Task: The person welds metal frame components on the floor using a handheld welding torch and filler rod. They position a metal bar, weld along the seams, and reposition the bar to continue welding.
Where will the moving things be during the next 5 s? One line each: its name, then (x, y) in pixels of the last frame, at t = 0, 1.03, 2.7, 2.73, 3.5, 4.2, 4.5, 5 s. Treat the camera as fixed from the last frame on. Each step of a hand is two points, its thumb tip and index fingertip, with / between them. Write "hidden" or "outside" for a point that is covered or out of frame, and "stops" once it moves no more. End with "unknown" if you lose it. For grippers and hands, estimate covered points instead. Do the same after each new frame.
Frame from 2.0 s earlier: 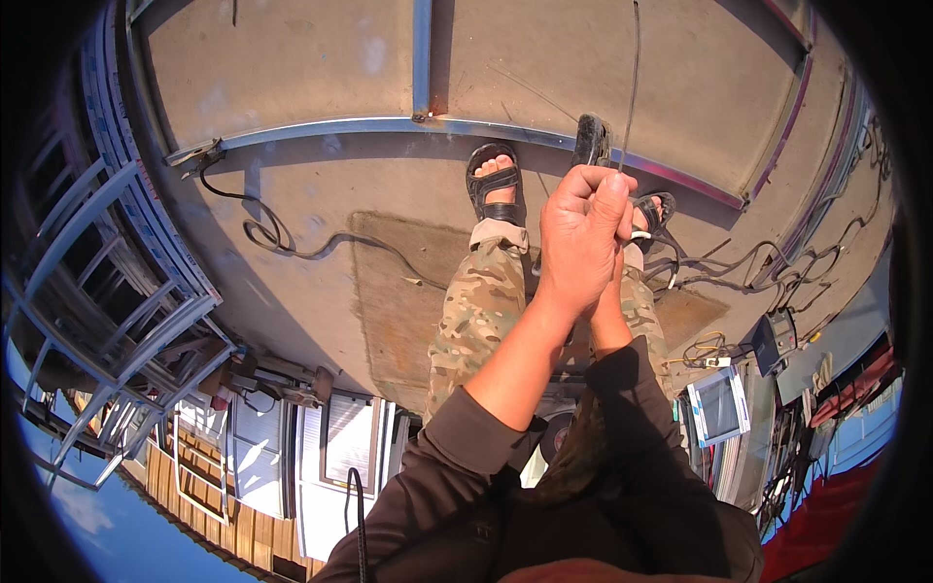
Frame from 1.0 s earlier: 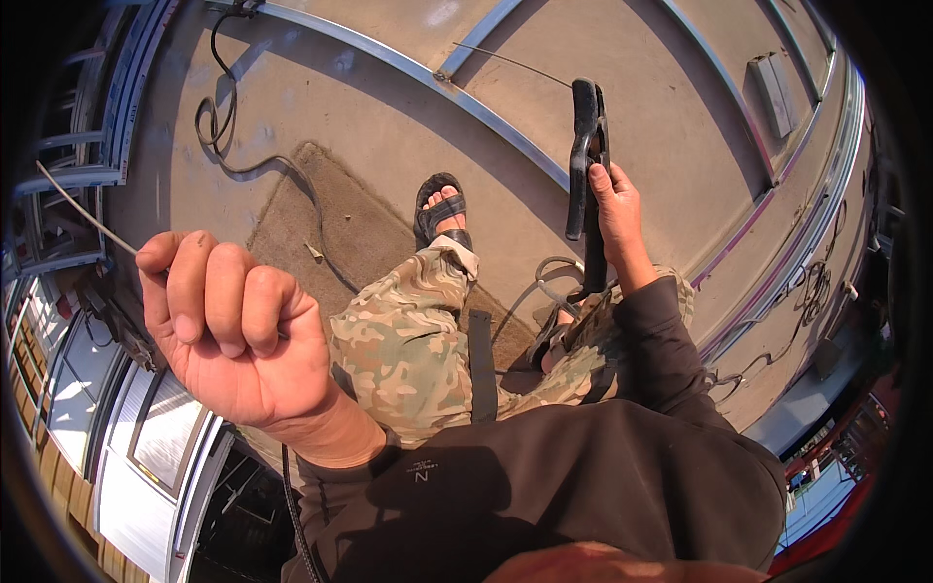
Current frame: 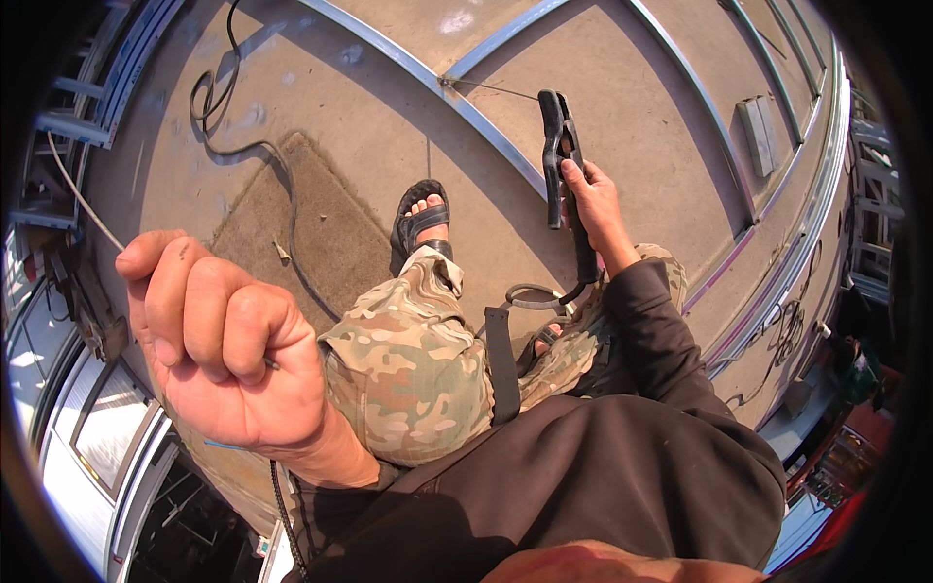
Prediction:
thin metal filler rod: hidden (85, 178) (88, 159) (88, 158) (91, 155) (89, 153) (90, 149) (93, 142)

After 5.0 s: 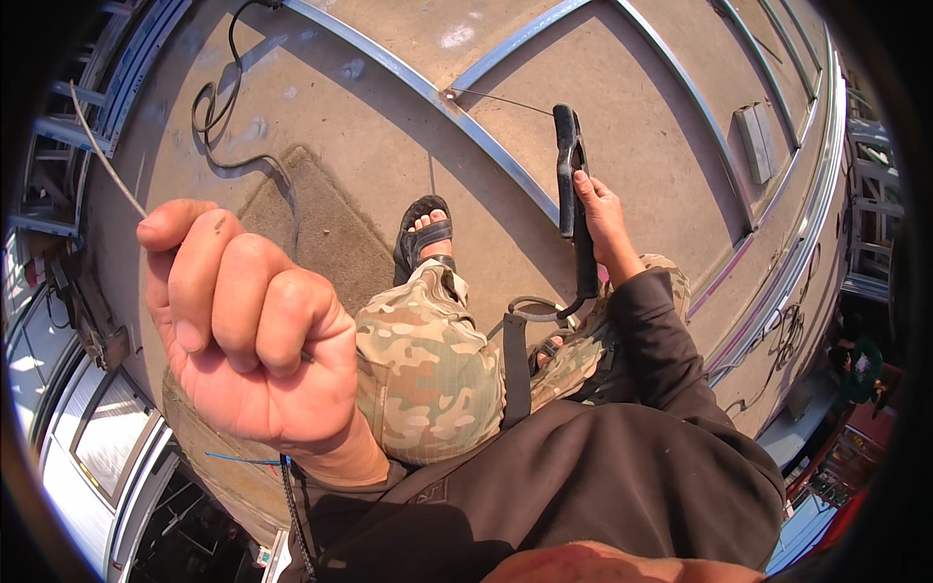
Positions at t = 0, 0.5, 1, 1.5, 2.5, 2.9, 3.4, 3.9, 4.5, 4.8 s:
black welding electrode holder: (574, 188) (568, 187) (575, 178) (565, 183) (573, 190) (572, 191) (595, 229) (583, 212) outside outside
thin metal filler rod: (102, 157) (100, 155) (101, 151) (99, 154) (107, 139) (109, 131) (270, 46) (326, 195) (131, 90) (133, 49)
left hand: (155, 238)/(155, 229) (151, 236)/(152, 224) (151, 234)/(153, 222) (148, 237)/(149, 226) (156, 225)/(159, 211) (159, 223)/(163, 205) (295, 135)/(326, 119) (345, 259)/(363, 251) (120, 114)/(127, 113) (124, 64)/(128, 66)
right hand: (579, 170)/(570, 190) (572, 170)/(567, 191) (584, 163)/(571, 179) (568, 165)/(563, 187) (576, 172)/(569, 191) (577, 175)/(569, 193) (618, 200)/(593, 215) (611, 183)/(577, 220) outside outside

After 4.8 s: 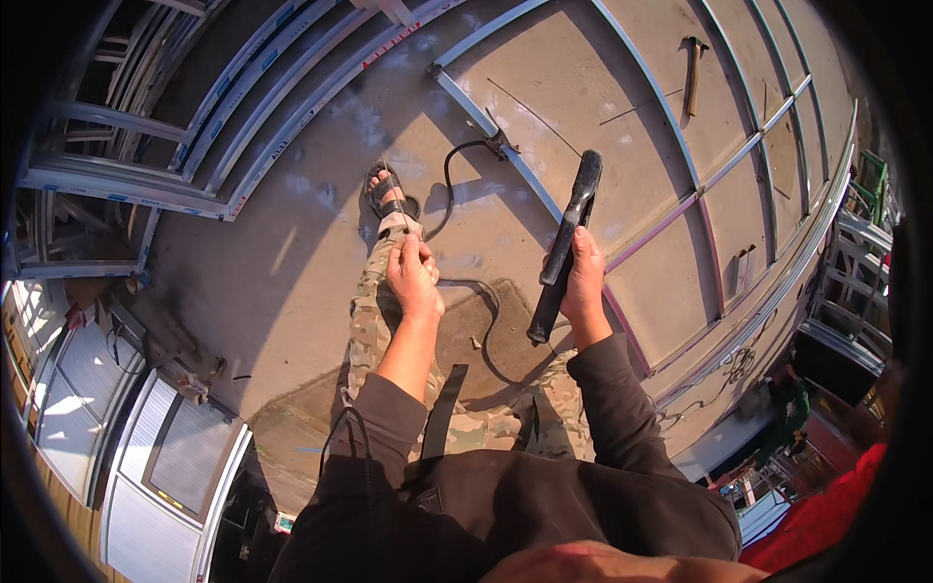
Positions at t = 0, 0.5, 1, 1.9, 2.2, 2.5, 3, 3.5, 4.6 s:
black welding electrode holder: (570, 238) (513, 152) (528, 140) (522, 143) stops
thin metal filler rod: (405, 208) (300, 95) (370, 52) (416, 74) (413, 73) (412, 73) (410, 74) (412, 74) (362, 27)
left hand: (411, 237)/(417, 241) (301, 145)/(312, 145) (351, 74)/(347, 78) (399, 78)/(390, 80) (399, 75)/(387, 76) (399, 76)/(387, 76) (396, 77)/(387, 76) (397, 78)/(387, 78) (355, 47)/(362, 53)
right hand: (581, 226)/(565, 235) (514, 142)/(512, 152) (528, 133)/(525, 139) (520, 138)/(521, 140) stops

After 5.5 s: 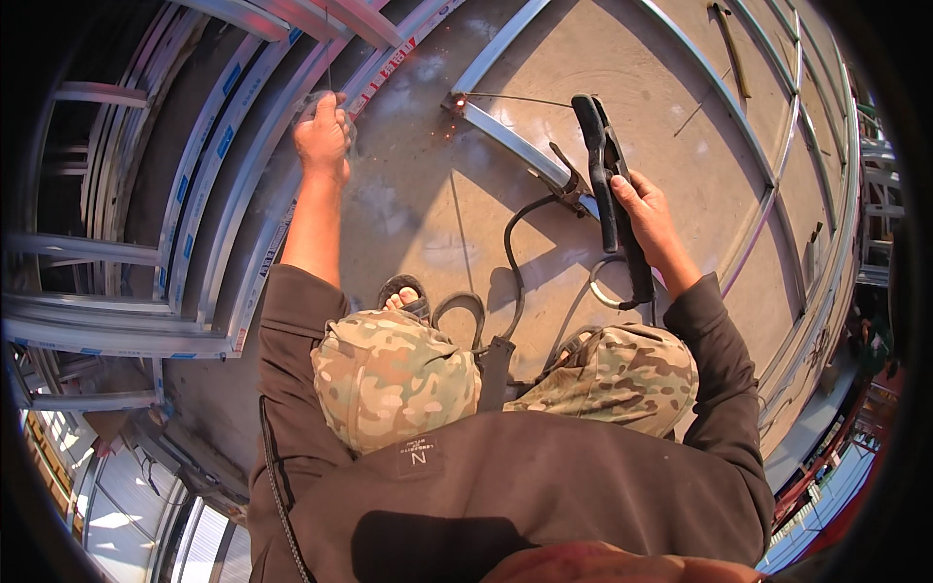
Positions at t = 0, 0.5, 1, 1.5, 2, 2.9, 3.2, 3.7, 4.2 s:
black welding electrode holder: (609, 187) (605, 191) (607, 182) (602, 183) (597, 183) (596, 177) (587, 176) (621, 193) (717, 310)
thin metal filler rod: (328, 61) (332, 58) (335, 53) (342, 55) (345, 52) (348, 51) (343, 53) (348, 99) (492, 168)
left hand: (330, 92)/(343, 98) (335, 91)/(348, 97) (338, 90)/(351, 97) (343, 90)/(355, 95) (345, 88)/(357, 95) (349, 86)/(360, 93) (344, 89)/(355, 94) (344, 137)/(348, 139) (485, 195)/(487, 200)
right hand: (615, 178)/(609, 188) (606, 182)/(603, 193) (609, 172)/(603, 183) (605, 172)/(596, 180) (599, 170)/(595, 181) (599, 162)/(593, 174) (593, 161)/(587, 173) (637, 170)/(621, 187) (718, 299)/(708, 307)

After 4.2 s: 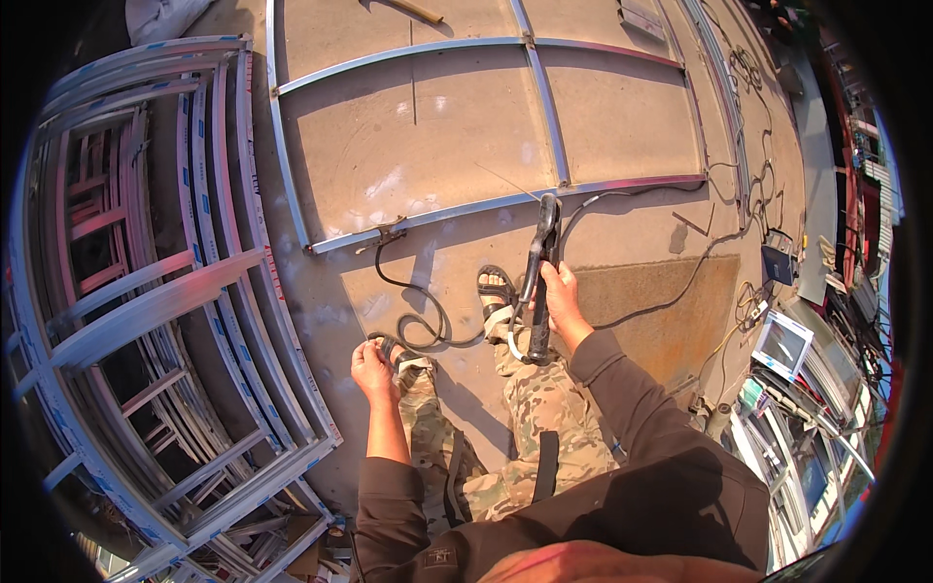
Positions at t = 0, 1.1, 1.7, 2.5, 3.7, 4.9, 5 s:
black welding electrode holder: (544, 267) (661, 389) (743, 361) (730, 296) (709, 264) stops
thin metal filler rod: (357, 318) (386, 289) (569, 230) (661, 208) hidden hidden hidden
left hand: (367, 335)/(370, 335) (384, 322)/(382, 322) (556, 261)/(552, 259) (657, 221)/(654, 217) (629, 217)/(613, 208) unknown
right hand: (540, 256)/(539, 263) (634, 385)/(636, 394) (715, 369)/(716, 374) (705, 305)/(698, 312) (683, 261)/(677, 262) (725, 259)/(714, 245) (724, 258)/(714, 244)

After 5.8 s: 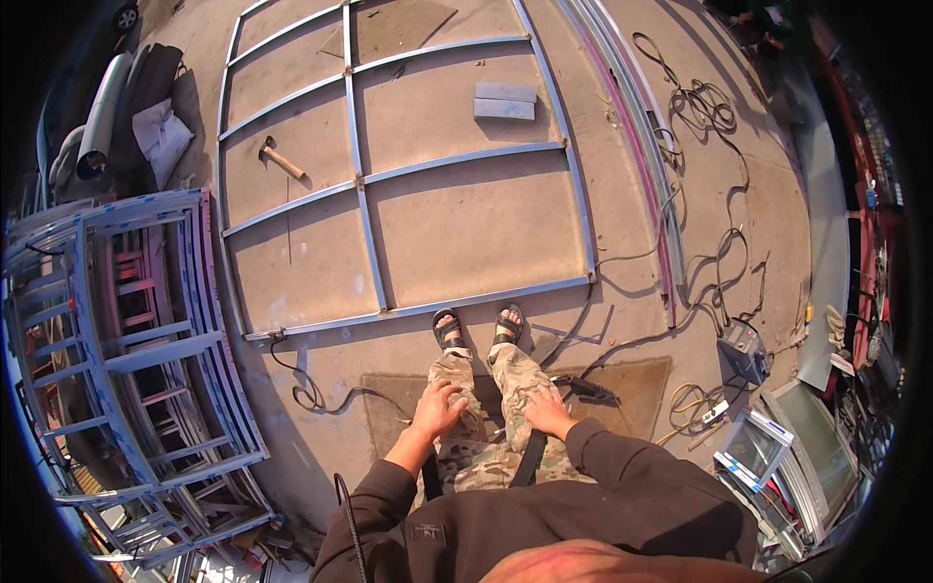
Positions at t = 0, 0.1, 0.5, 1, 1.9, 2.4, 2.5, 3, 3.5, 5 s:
left hand: (468, 403)/(458, 385) (476, 442)/(463, 412) (466, 427)/(465, 411) (465, 424)/(462, 416) (468, 421)/(464, 417) (468, 421)/(463, 417) (468, 421)/(463, 416) (472, 421)/(466, 416) (476, 422)/(470, 418) (480, 422)/(475, 421)
right hand: (526, 413)/(529, 392) (527, 413)/(527, 395) (524, 406)/(530, 387) (533, 402)/(549, 389) (524, 427)/(538, 406) unknown

